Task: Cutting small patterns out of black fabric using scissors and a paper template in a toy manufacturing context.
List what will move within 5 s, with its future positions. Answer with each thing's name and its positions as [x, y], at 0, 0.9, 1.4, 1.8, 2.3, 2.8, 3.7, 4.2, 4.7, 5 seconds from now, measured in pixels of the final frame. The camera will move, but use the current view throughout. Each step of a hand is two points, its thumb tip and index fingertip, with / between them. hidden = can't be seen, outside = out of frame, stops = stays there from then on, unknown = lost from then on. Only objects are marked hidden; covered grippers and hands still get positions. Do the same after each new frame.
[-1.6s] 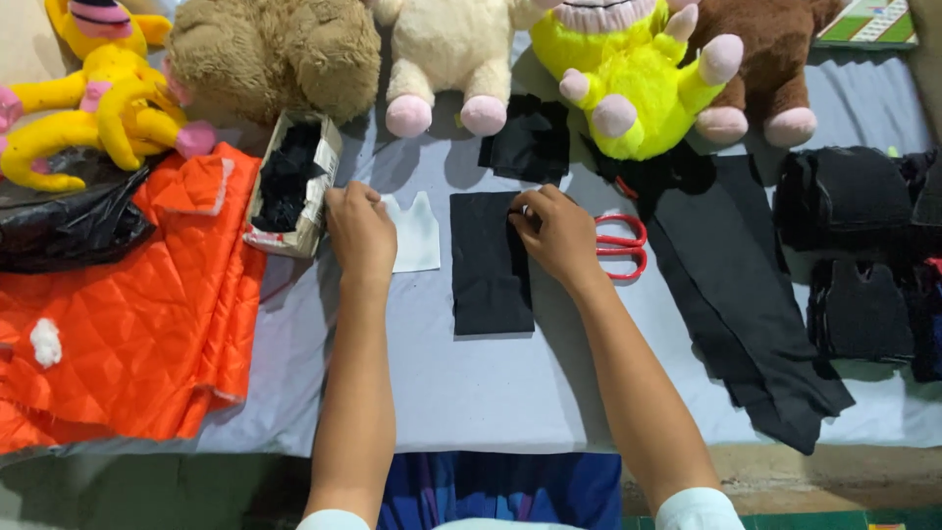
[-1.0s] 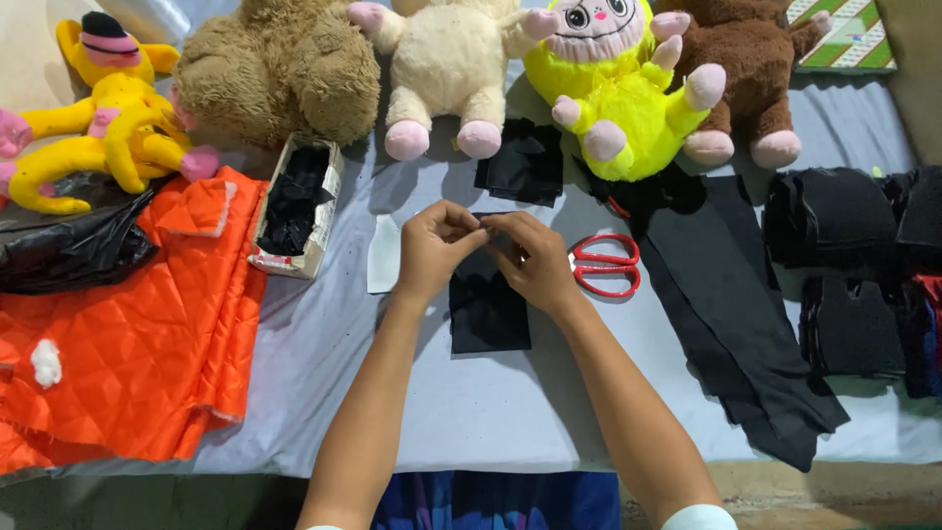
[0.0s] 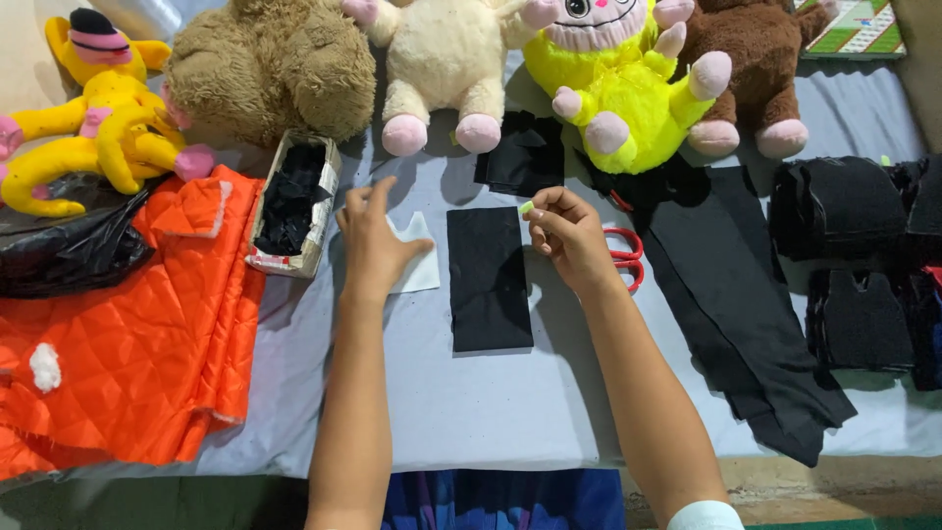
white paper template: [409, 255] [486, 255] stops
left hand: [430, 247]/[393, 181] [474, 220]/[467, 207] [496, 256]/[486, 222] [444, 198]/[420, 143] [461, 201]/[437, 145] [490, 269]/[484, 223] [466, 273]/[464, 227] [463, 270]/[461, 224] [470, 248]/[462, 213] [443, 209]/[445, 200]
right hand: [530, 211]/[532, 203] [545, 208]/[539, 196] [532, 216]/[527, 207] [531, 216]/[525, 206] [530, 218]/[523, 208] [533, 218]/[528, 207] [526, 237]/[508, 222] [522, 231]/[505, 215] [538, 216]/[524, 195] [535, 215]/[524, 198]

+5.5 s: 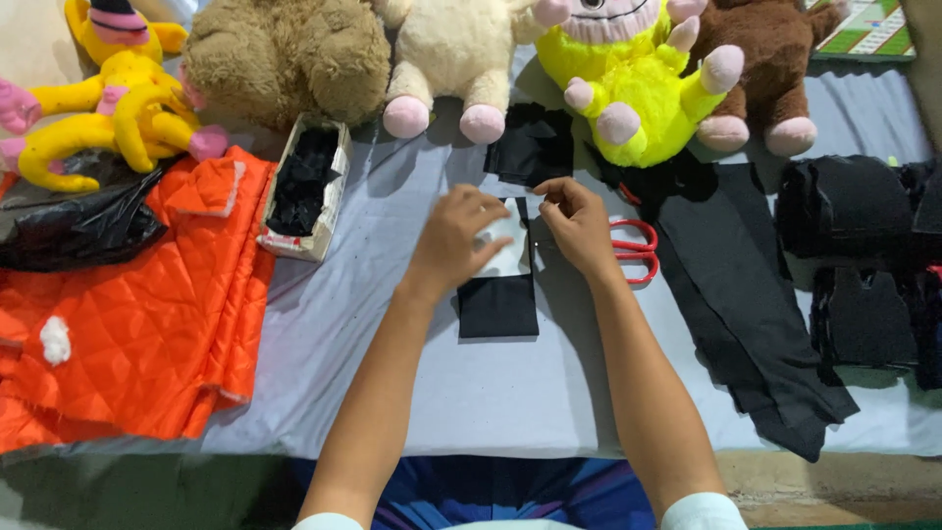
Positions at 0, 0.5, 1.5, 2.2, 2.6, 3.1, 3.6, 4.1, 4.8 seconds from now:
small yellow-green tailor's chalk: hidden [570, 193] [530, 223] [520, 182] [520, 211] [520, 195] [528, 228] [528, 226] [533, 238]
left hand: [510, 240]/[511, 218] [510, 264]/[509, 239] [524, 257]/[516, 232] [514, 263]/[513, 236] [514, 261]/[513, 237] [514, 263]/[513, 238] [526, 256]/[515, 236] [524, 252]/[516, 237] [523, 248]/[517, 238]
right hand: [545, 207]/[536, 193] [569, 199]/[566, 183] [534, 220]/[529, 212] [524, 179]/[521, 175] [528, 207]/[523, 205] [527, 190]/[526, 187] [532, 227]/[532, 222] [530, 223]/[533, 223] [535, 234]/[536, 233]

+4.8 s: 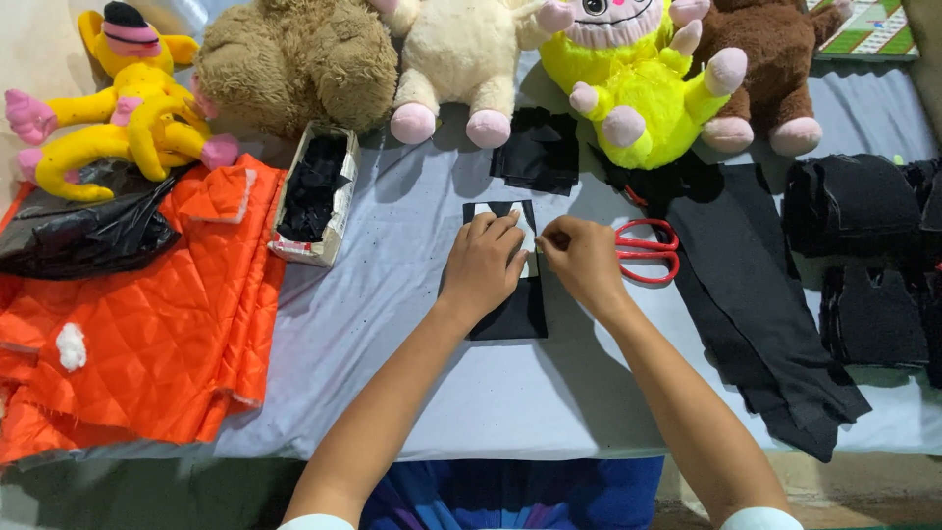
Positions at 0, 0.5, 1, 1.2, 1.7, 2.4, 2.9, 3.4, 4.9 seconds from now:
small yellow-green tailor's chalk: [539, 241] [541, 266] [536, 245] [534, 227] [539, 275] hidden hidden hidden hidden
left hand: [529, 252]/[522, 242] [531, 252]/[522, 244] [529, 254]/[521, 244] [529, 253]/[521, 243] [530, 252]/[521, 242] [481, 264]/[516, 242] [486, 266]/[515, 242] [487, 268]/[512, 241] [485, 275]/[514, 246]
right hand: [541, 238]/[542, 237] [546, 264]/[546, 262] [536, 242]/[539, 241] [538, 226]/[538, 225] [546, 283]/[540, 273] [545, 274]/[528, 274] [533, 276]/[529, 273] [501, 279]/[489, 278] [562, 278]/[550, 273]

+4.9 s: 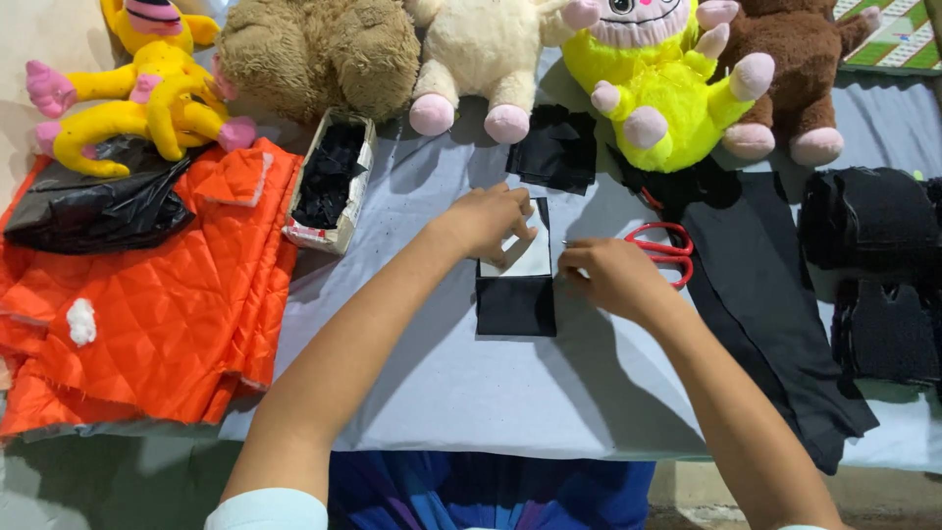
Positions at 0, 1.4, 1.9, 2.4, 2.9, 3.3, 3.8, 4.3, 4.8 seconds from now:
small yellow-green tailor's chalk: hidden [593, 207] [484, 242] hidden hidden hidden hidden hidden hidden
left hand: [496, 267]/[526, 239] [546, 278]/[535, 242] [539, 277]/[538, 291] stops
right hand: [573, 274]/[562, 268] [584, 217]/[569, 204] [492, 247]/[479, 255] [487, 258]/[481, 264] [486, 260]/[478, 269] [488, 255]/[480, 257] [494, 249]/[475, 254] [491, 265]/[476, 271] [490, 250]/[488, 265]

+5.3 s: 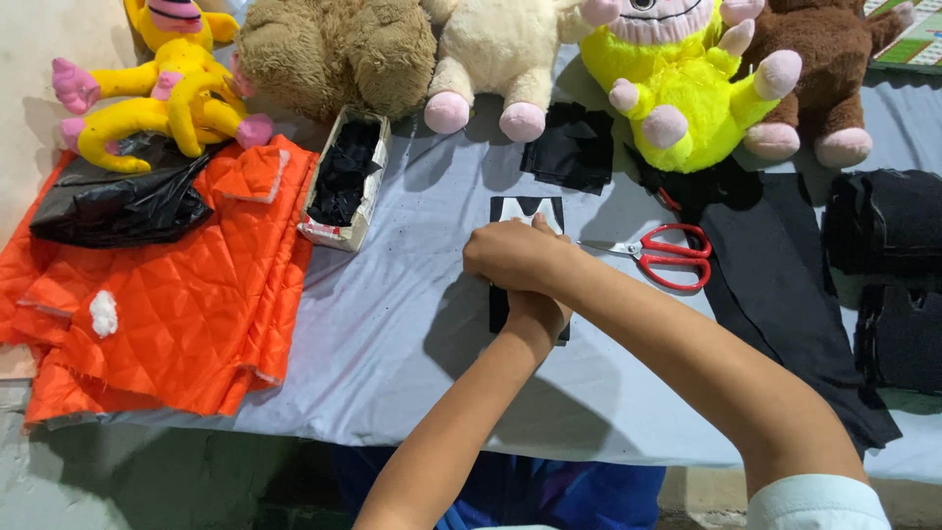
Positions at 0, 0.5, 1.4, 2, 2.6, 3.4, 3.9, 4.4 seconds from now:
right hand: [508, 267]/[500, 274] [499, 245]/[495, 250] [497, 231]/[491, 249] [510, 238]/[498, 249] [511, 227]/[498, 239] [507, 229]/[499, 243] [506, 236]/[495, 245] [504, 230]/[496, 236]

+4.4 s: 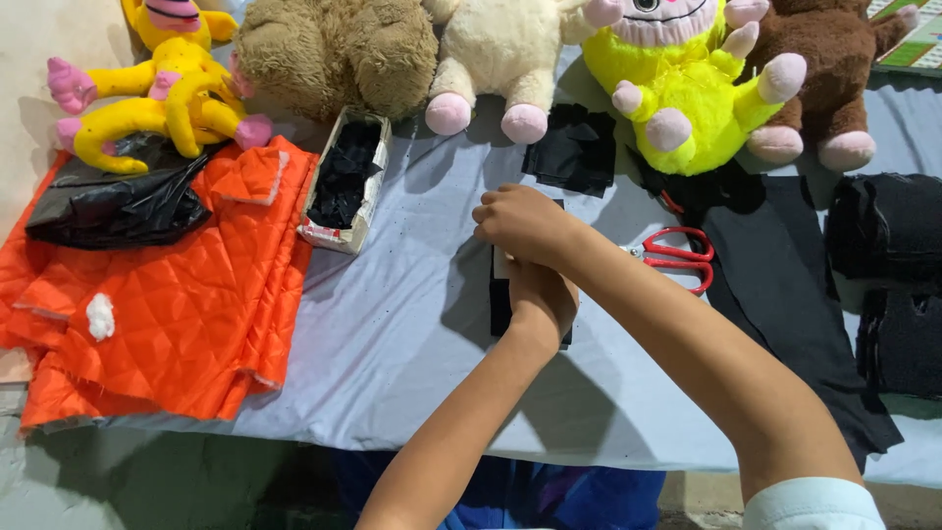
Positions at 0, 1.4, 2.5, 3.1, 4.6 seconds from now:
small yellow-green tailor's chalk: hidden hidden [542, 210] [548, 204] [527, 194]
left hand: [557, 287]/[550, 278] [556, 280]/[544, 256] [557, 283]/[539, 252] [533, 255]/[526, 222] [514, 261]/[515, 250]
right hand: [504, 227]/[496, 233] [503, 217]/[499, 226] [558, 213]/[548, 202] [558, 208]/[552, 200] [528, 191]/[520, 188]

